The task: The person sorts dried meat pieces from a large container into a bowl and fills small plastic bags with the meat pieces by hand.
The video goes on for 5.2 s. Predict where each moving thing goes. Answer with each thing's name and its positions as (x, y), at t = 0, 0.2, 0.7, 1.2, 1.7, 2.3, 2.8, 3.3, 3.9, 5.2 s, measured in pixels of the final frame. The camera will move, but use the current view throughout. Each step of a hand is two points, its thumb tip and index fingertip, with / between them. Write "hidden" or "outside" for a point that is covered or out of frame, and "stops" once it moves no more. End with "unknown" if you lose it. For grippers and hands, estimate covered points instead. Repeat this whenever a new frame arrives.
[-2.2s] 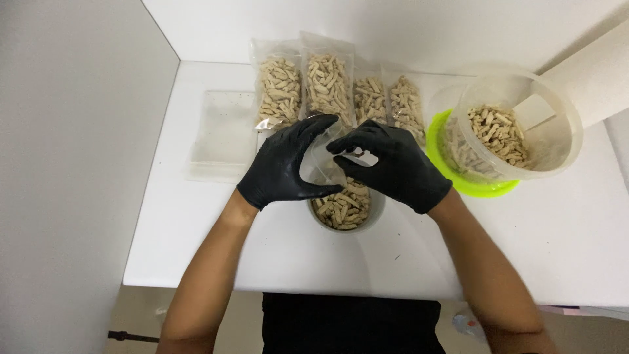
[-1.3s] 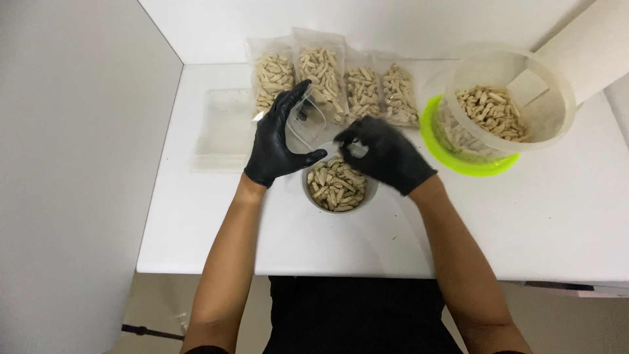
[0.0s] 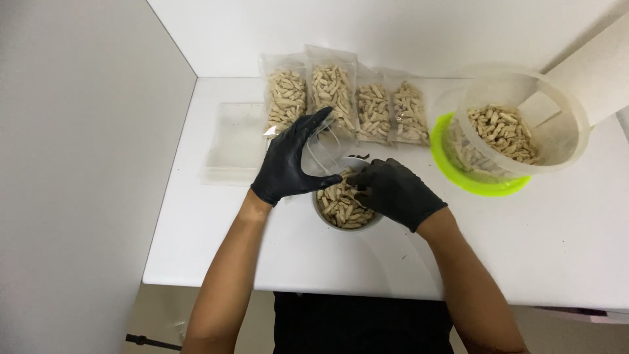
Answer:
clear plastic zip bag: (326, 147) (328, 147) (332, 153) (319, 134) (323, 132) (330, 140) (323, 134) stops
dried meat piece: hidden hidden hidden hidden hidden hidden hidden (350, 168) (335, 136) hidden
left hand: (347, 178)/(332, 109) (349, 179)/(334, 108) (352, 187)/(340, 116) (345, 161)/(322, 92) (348, 160)/(321, 94) (355, 170)/(335, 103) (347, 162)/(323, 96) (348, 162)/(324, 98) (347, 167)/(325, 98) (347, 168)/(325, 98)
right hand: (355, 197)/(355, 183) (359, 156)/(361, 137) (347, 140)/(354, 124) (338, 204)/(336, 176) (337, 181)/(342, 171) (355, 112)/(361, 107) (346, 187)/(348, 177) (357, 173)/(354, 164) (370, 120)/(370, 111) (362, 136)/(365, 123)

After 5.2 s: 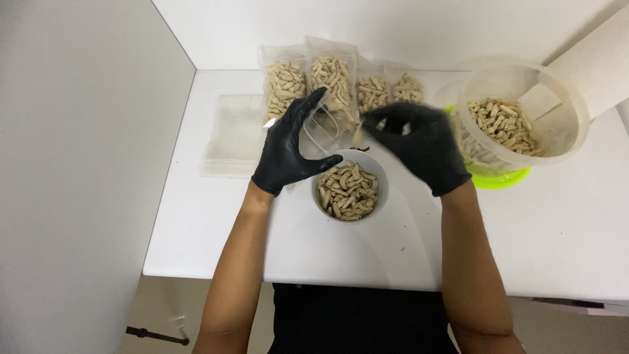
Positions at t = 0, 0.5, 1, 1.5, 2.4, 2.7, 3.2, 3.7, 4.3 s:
right hand: (362, 127)/(365, 114) (362, 113)/(370, 100) (347, 180)/(347, 161) (366, 113)/(375, 114) (317, 191)/(325, 168) (315, 201)/(324, 177) (374, 112)/(381, 100) (370, 166)/(372, 160) (324, 192)/(338, 177)

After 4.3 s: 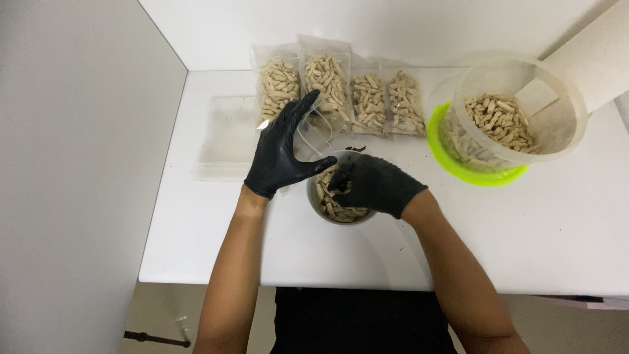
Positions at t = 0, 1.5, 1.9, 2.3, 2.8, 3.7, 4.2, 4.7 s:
left hand: (340, 162)/(319, 94) (342, 162)/(322, 95) (341, 164)/(322, 94) (343, 168)/(330, 100) (343, 162)/(324, 95) stops
right hand: (321, 194)/(335, 177) (324, 185)/(336, 174) (350, 146)/(353, 135) (334, 136)/(335, 129) (336, 192)/(345, 172) (349, 188)/(346, 177) (323, 202)/(337, 168) (347, 156)/(348, 143)

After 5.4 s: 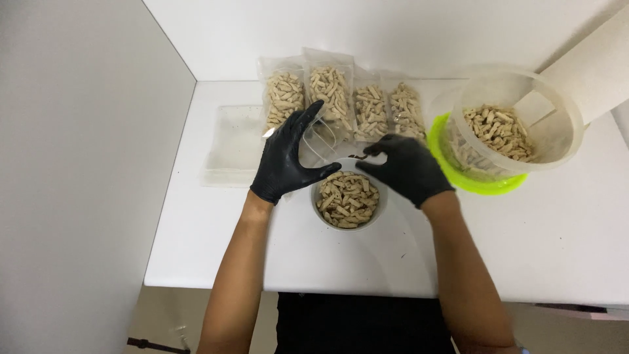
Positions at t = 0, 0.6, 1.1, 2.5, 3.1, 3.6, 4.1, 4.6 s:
clear plastic zip bag: (320, 140) (322, 142) (326, 146) (323, 141) (327, 142) (343, 127) (336, 132) (342, 137)
grey bowl of dried meat: (349, 194) (359, 173) stops
left hand: (343, 168)/(323, 102) (345, 169)/(326, 105) (345, 173)/(332, 107) (347, 165)/(325, 101) (350, 167)/(330, 105) (363, 146)/(345, 83) (362, 153)/(335, 91) (362, 160)/(340, 98)
right hand: (358, 162)/(368, 156) (377, 132)/(384, 136) (328, 180)/(337, 170) (366, 132)/(372, 119) (349, 189)/(352, 174) (339, 105)/(347, 92) (355, 176)/(361, 162) (369, 149)/(366, 135)

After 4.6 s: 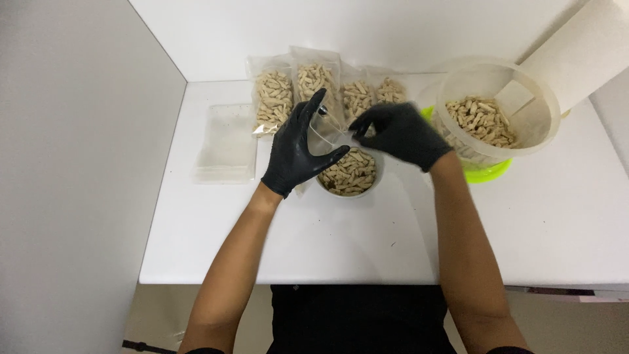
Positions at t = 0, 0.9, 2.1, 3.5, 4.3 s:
clear plastic zip bag: (328, 128) (321, 127) (322, 130) (314, 123) (318, 127)
left hand: (348, 150)/(324, 90) (345, 151)/(317, 89) (343, 154)/(318, 93) (337, 148)/(308, 87) (342, 151)/(315, 91)
right hand: (356, 140)/(353, 126) (348, 153)/(353, 144) (329, 171)/(337, 154) (338, 168)/(344, 157) (348, 152)/(348, 141)

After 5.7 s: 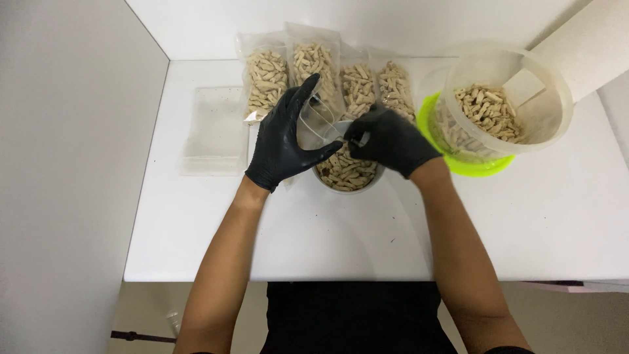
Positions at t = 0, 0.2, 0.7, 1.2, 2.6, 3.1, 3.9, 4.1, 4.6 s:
right hand: (344, 152)/(350, 139) (358, 115)/(368, 106) (356, 150)/(355, 140) (358, 132)/(356, 121) (348, 96)/(359, 78) (339, 104)/(344, 93) (323, 157)/(337, 142) (330, 157)/(341, 137) (362, 104)/(371, 92)

